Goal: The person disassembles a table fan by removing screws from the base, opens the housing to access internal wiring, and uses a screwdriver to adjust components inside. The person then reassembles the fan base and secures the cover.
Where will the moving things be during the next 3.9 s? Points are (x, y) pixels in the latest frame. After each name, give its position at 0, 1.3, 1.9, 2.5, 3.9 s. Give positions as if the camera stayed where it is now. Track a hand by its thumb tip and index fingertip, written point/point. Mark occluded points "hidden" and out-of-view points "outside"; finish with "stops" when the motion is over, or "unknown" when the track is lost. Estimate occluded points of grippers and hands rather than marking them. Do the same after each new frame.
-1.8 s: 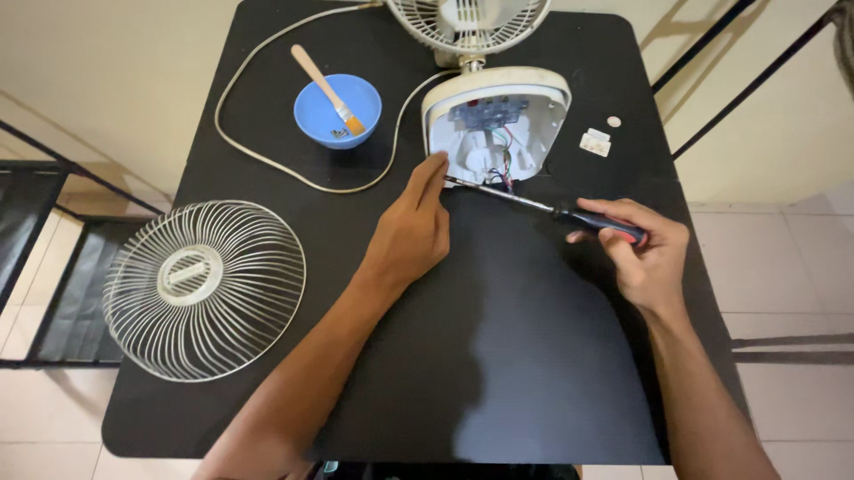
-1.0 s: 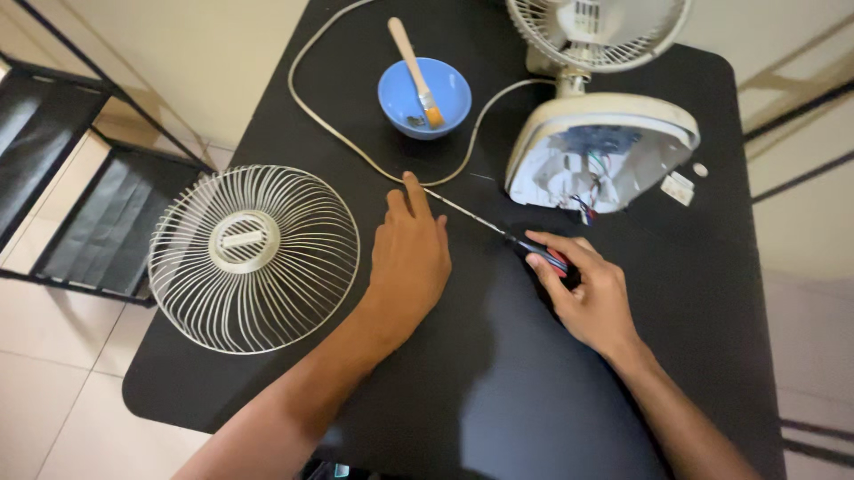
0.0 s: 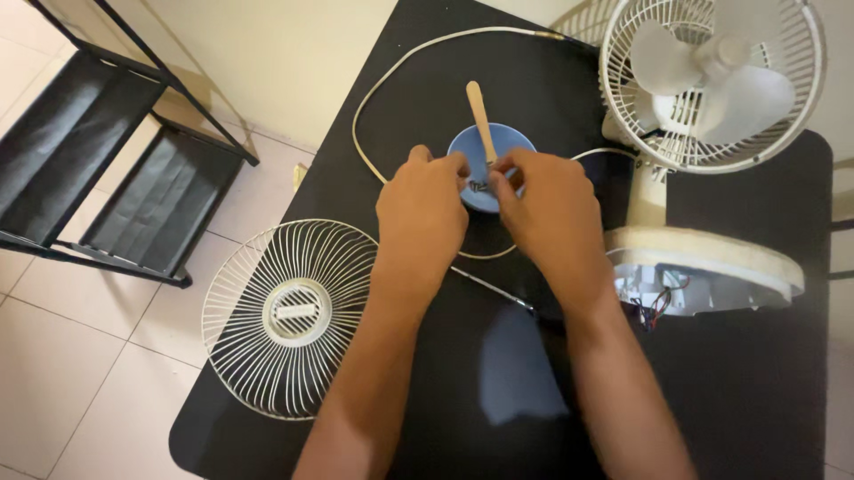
white table fan: (681, 227) (681, 227) (681, 227) (681, 227) (807, 154)
left hand: (459, 186)/(465, 174) (450, 194)/(470, 161) (447, 197)/(467, 161) (569, 194)/(567, 162) outside
right hand: (490, 176)/(497, 171) (504, 167)/(493, 154) (519, 159)/(510, 157) (593, 176)/(598, 152) outside

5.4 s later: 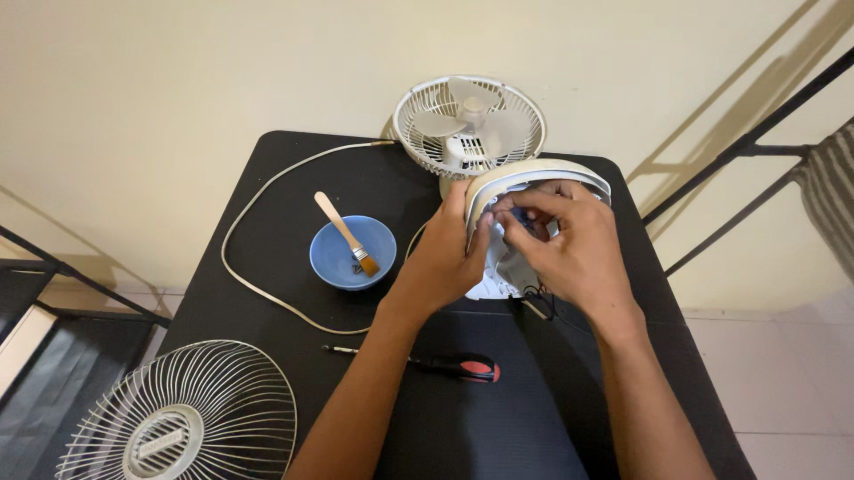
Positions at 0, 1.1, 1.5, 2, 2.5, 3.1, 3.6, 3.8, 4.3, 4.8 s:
black and red screwdriver: (427, 363) (427, 363) (427, 363) (427, 363) (427, 356) (602, 327) (597, 305) (590, 303) (587, 297) (566, 270)
white table fan: (507, 180) (510, 177) (507, 176) (511, 179) (511, 197) (514, 187) (515, 185) (514, 186) (510, 186) (509, 180)
right hand: (504, 220)/(507, 200) (501, 217)/(503, 191) (504, 218)/(503, 191) (511, 222)/(512, 191) (458, 385)/(457, 351) (635, 385)/(671, 359) (622, 372)/(658, 348) (616, 371)/(653, 347) (608, 365)/(634, 335) (617, 321)/(635, 327)

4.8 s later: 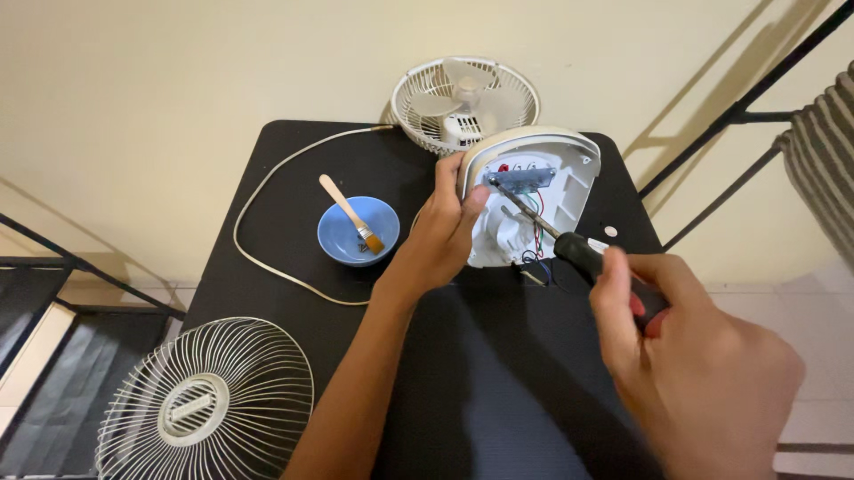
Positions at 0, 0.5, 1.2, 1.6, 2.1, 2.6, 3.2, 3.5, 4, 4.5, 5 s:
black and red screwdriver: (567, 245) (552, 250) (557, 260) (552, 250) (549, 262) (551, 258) (549, 255) stops
left hand: (481, 189)/(470, 156) (473, 187)/(458, 156) (496, 221)/(532, 209) (502, 214)/(524, 215) (504, 209)/(524, 216) (494, 209)/(518, 214) (491, 206)/(516, 208) (492, 198)/(512, 208) (494, 205)/(514, 209) (495, 205)/(513, 206) (491, 202)/(512, 202)
right hand: (616, 274)/(633, 280) (565, 283)/(609, 267) (579, 273)/(600, 267) (568, 313)/(608, 263) (569, 306)/(623, 308) (568, 309)/(619, 280) (562, 306)/(612, 290) (562, 316)/(600, 271) (561, 318)/(616, 281) (568, 303)/(619, 325) (558, 302)/(601, 282)

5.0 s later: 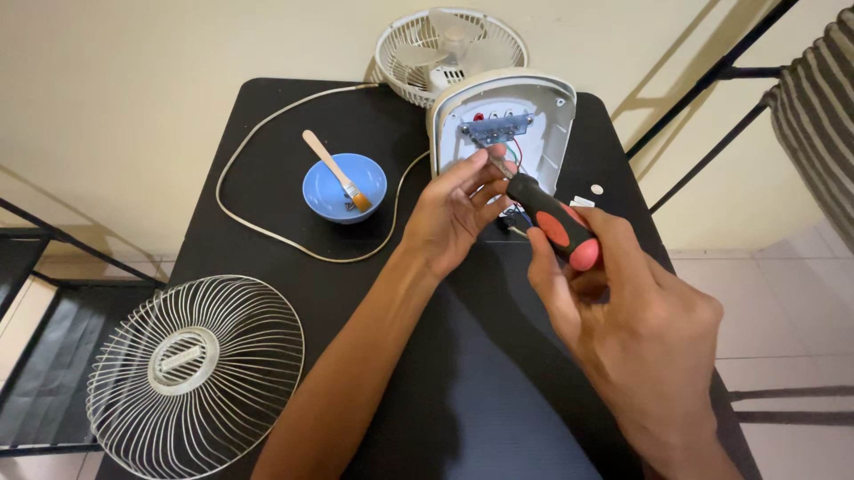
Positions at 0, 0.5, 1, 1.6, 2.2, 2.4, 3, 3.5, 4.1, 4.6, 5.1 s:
black and red screwdriver: (526, 191) (522, 191) (520, 195) (522, 193) (563, 241) (556, 263) (497, 302) (470, 310) (460, 304) stops
black base cover with stickers: (583, 204) (583, 204) (583, 204) (583, 204) (583, 204) (583, 204) (583, 204) (583, 204) (583, 204) (583, 204) (628, 200)
left hand: (475, 155)/(496, 155) (476, 148)/(491, 158) (479, 148)/(496, 165) (481, 147)/(498, 166) (461, 171)/(497, 181) (461, 202)/(488, 209) (420, 300)/(423, 297) (399, 311)/(402, 305) (581, 285)/(580, 267) (580, 246)/(551, 213) (573, 255)/(557, 217)
right hand: (535, 239)/(577, 216) (527, 237)/(580, 272) (530, 231)/(572, 277) (536, 229)/(571, 289) (601, 268)/(610, 272) (597, 280)/(593, 270) (529, 323)/(518, 297) (505, 329)/(490, 298) (629, 222)/(637, 213) (597, 226)/(623, 213) (637, 234)/(659, 210)

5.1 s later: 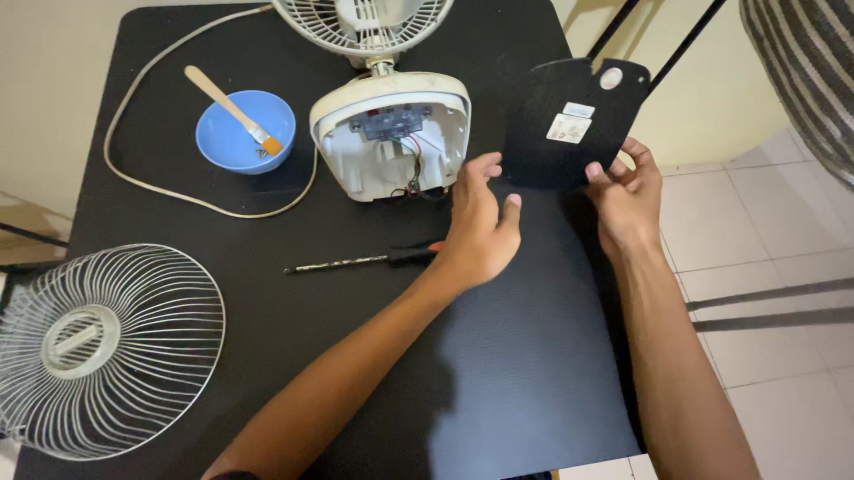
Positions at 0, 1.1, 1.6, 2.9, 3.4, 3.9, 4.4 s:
white table fan: (390, 101) (390, 101) (391, 77) (386, 47) (390, 49) (406, 45) (403, 44)
black base cover with stickers: (571, 127) (510, 190) (424, 240) stops
left hand: (516, 196)/(497, 153) (346, 181)/(298, 143) (339, 125)/(325, 111) (341, 100)/(310, 72) (391, 157)/(318, 98) (392, 145)/(339, 69) (389, 144)/(335, 68)
right hand: (591, 168)/(614, 139) (591, 168)/(592, 157) (454, 208)/(456, 170) (411, 127)/(414, 127) (417, 124)/(414, 122) (424, 102)/(424, 107) (468, 76)/(455, 70)

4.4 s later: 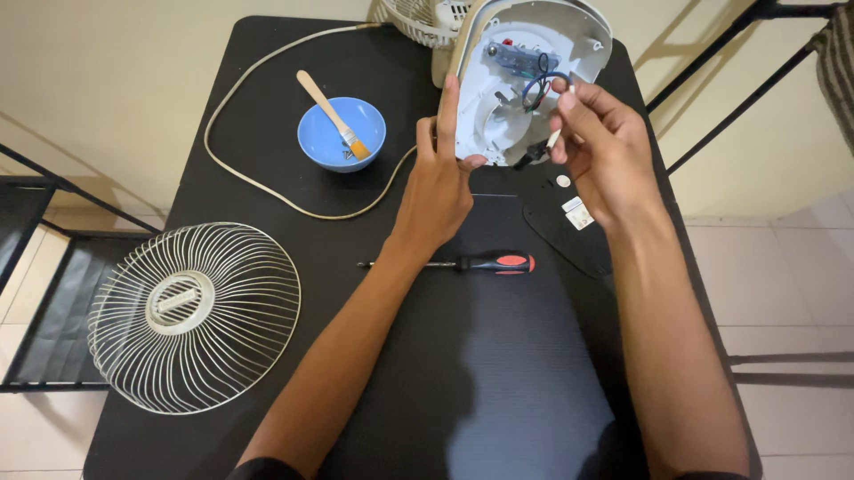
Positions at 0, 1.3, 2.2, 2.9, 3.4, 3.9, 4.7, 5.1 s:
white table fan: (515, 64) (516, 64) (518, 65) (509, 58) (504, 50) (496, 28) (495, 14) (503, 7)
black base cover with stickers: (576, 215) (576, 215) (576, 215) (573, 230) (615, 153) (516, 69) (523, 80) (540, 58)
left hand: (478, 152)/(448, 81) (472, 158)/(446, 81) (499, 169)/(450, 81) (494, 165)/(423, 88) (495, 169)/(422, 93) (475, 180)/(418, 94) (468, 173)/(408, 90) (474, 179)/(426, 89)
right hand: (567, 97)/(553, 91) (498, 164)/(511, 155) (531, 167)/(518, 155) (579, 242)/(599, 184) (643, 134)/(590, 118) (483, 105)/(496, 52) (532, 97)/(619, 66) (562, 83)/(610, 56)

